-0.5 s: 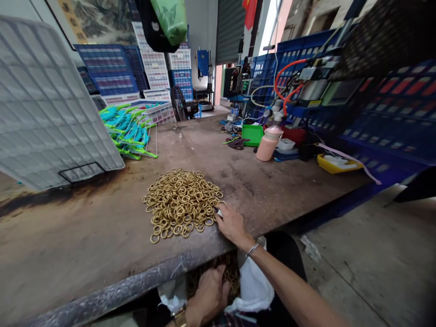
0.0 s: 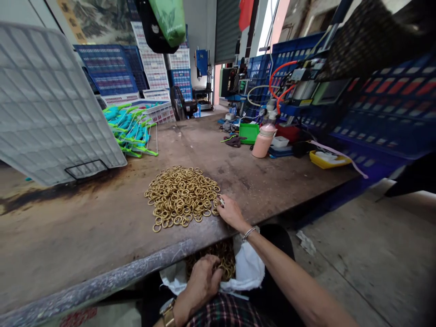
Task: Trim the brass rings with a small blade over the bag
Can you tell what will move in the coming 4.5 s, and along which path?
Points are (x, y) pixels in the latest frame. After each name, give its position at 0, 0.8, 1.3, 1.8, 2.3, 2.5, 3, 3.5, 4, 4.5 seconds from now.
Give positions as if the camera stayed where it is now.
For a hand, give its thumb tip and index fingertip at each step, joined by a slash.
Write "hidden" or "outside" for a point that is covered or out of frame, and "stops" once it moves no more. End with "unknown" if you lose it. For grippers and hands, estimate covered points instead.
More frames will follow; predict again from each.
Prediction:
small trimming blade: (221, 202) (229, 212) (217, 228) (220, 227) (217, 229) (216, 236) (211, 244) (224, 222) (219, 204) (216, 212)
brass ring: hidden (216, 215) (207, 232) (208, 235) (206, 236) (206, 236) (207, 236) (212, 246) (199, 251) hidden
left hand: (219, 270)/(223, 266) (210, 225)/(210, 222) (208, 233)/(212, 236) (209, 236)/(211, 241) (207, 237)/(207, 244) (206, 236)/(206, 244) (207, 237)/(206, 245) (209, 248)/(211, 257) (201, 238)/(202, 243) unknown
right hand: (220, 206)/(218, 203) (216, 213)/(218, 215) (211, 228)/(207, 224) (211, 227)/(210, 234) (209, 227)/(206, 234) (213, 235)/(208, 237) (213, 244)/(209, 241) (227, 226)/(221, 222) (219, 206)/(220, 204) (211, 213)/(210, 217)

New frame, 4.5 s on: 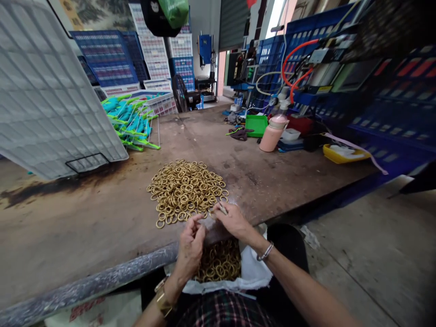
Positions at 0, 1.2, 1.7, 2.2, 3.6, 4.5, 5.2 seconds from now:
small trimming blade: (223, 209) (220, 226) (212, 239) (211, 240) (213, 224) (213, 221) (208, 236)
brass ring: (213, 214) (206, 234) (206, 235) (206, 237) hidden hidden hidden
right hand: (217, 210)/(216, 214) (213, 227)/(209, 233) (216, 242)/(209, 239) (215, 244)/(208, 241) (205, 229)/(207, 233) (205, 223)/(208, 233) (211, 239)/(205, 239)

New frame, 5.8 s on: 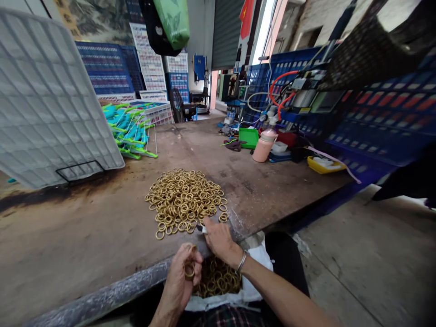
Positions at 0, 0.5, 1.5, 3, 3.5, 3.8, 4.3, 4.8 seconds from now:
small trimming blade: (202, 229) (216, 216) (211, 223) (203, 231) (206, 229) (209, 230) stops
brass ring: hidden (207, 219) (203, 229) (183, 248) hidden hidden hidden hidden
handful of brass rings: (189, 270) (190, 258) hidden (182, 259) (187, 255) hidden hidden hidden
left hand: (192, 245)/(194, 250) (193, 237)/(192, 241) (204, 228)/(204, 235) (186, 238)/(187, 237) (193, 239)/(191, 236) (198, 231)/(198, 239) (201, 231)/(203, 237) (201, 233)/(201, 242)
right hand: (209, 230)/(204, 224) (212, 215)/(211, 221) (204, 224)/(207, 231) (205, 233)/(204, 227) (210, 233)/(207, 227) (208, 232)/(203, 230) (203, 225)/(204, 238) (202, 230)/(203, 234)

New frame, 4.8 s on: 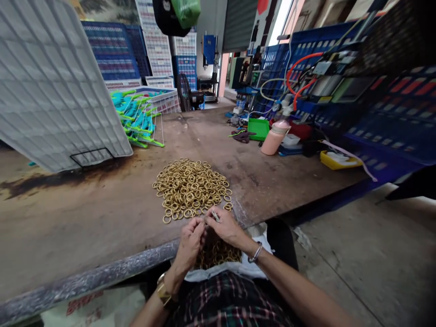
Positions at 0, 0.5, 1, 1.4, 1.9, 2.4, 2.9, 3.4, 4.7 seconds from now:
small trimming blade: (215, 217) (213, 218) (207, 224) (205, 225) (207, 216) (214, 210) (212, 215) hidden (213, 235)
brass ring: (205, 220) (203, 220) (202, 219) (201, 221) (198, 229) hidden hidden hidden hidden
brass ring: hidden hidden hidden hidden hidden hidden (199, 218) (198, 222) (207, 233)
handful of brass rings: hidden hidden hidden hidden (191, 247) (187, 239) hidden hidden hidden
left hand: (206, 220)/(206, 228) (202, 219)/(201, 226) (201, 219)/(201, 227) (202, 221)/(200, 231) (195, 229)/(196, 238) (192, 222)/(192, 223) (194, 219)/(196, 221) (197, 224)/(198, 232) (205, 233)/(206, 241)
right hand: (207, 217)/(208, 221) (210, 218)/(207, 221) (211, 224)/(206, 223) (212, 228)/(206, 224) (211, 218)/(208, 211) (208, 210)/(207, 212) (201, 215)/(202, 218) unknown

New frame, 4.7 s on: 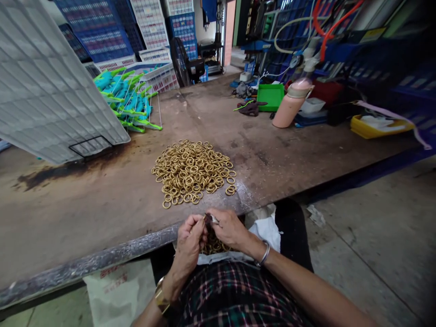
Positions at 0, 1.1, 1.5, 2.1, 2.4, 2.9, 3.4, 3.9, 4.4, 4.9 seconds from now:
small trimming blade: (213, 219) (200, 198) (204, 195) (209, 220) (210, 217) (208, 223) (204, 223) (202, 204) (197, 200) (203, 211)
brass ring: hidden hidden hidden (200, 219) (201, 224) (201, 221) (199, 223) (202, 234) (185, 232) hidden
left hand: (204, 219)/(205, 226) (209, 232)/(208, 233) (208, 234)/(206, 235) (196, 218)/(199, 221) (200, 222)/(202, 227) (199, 223)/(202, 229) (198, 222)/(201, 231) (197, 234)/(201, 240) (185, 223)/(187, 226) (188, 217)/(192, 220)
right hand: (212, 220)/(208, 222) (204, 198)/(202, 194) (206, 196)/(204, 193) (205, 220)/(202, 219) (202, 217)/(203, 222) (210, 224)/(206, 223) (209, 223)/(206, 221) (208, 206)/(204, 203) (201, 199)/(198, 196) (195, 213)/(195, 215)

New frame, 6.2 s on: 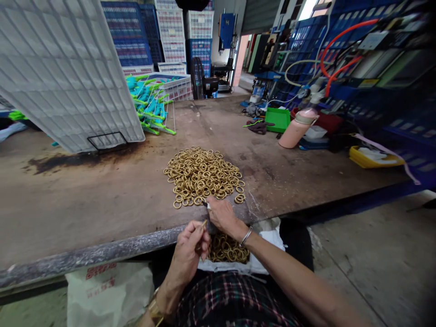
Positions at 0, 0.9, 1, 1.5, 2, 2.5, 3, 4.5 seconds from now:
left hand: (202, 226)/(203, 233) (192, 209)/(191, 211) (193, 207)/(193, 208) (200, 205)/(200, 212) (205, 206)/(205, 213) (203, 205)/(202, 212) (201, 205)/(201, 214) (200, 213)/(201, 217)
right hand: (211, 208)/(208, 204) (204, 202)/(201, 201) (204, 205)/(201, 204) (205, 201)/(203, 202) (204, 200)/(201, 201) (211, 211)/(207, 210) (208, 208)/(206, 207) (201, 206)/(204, 212)

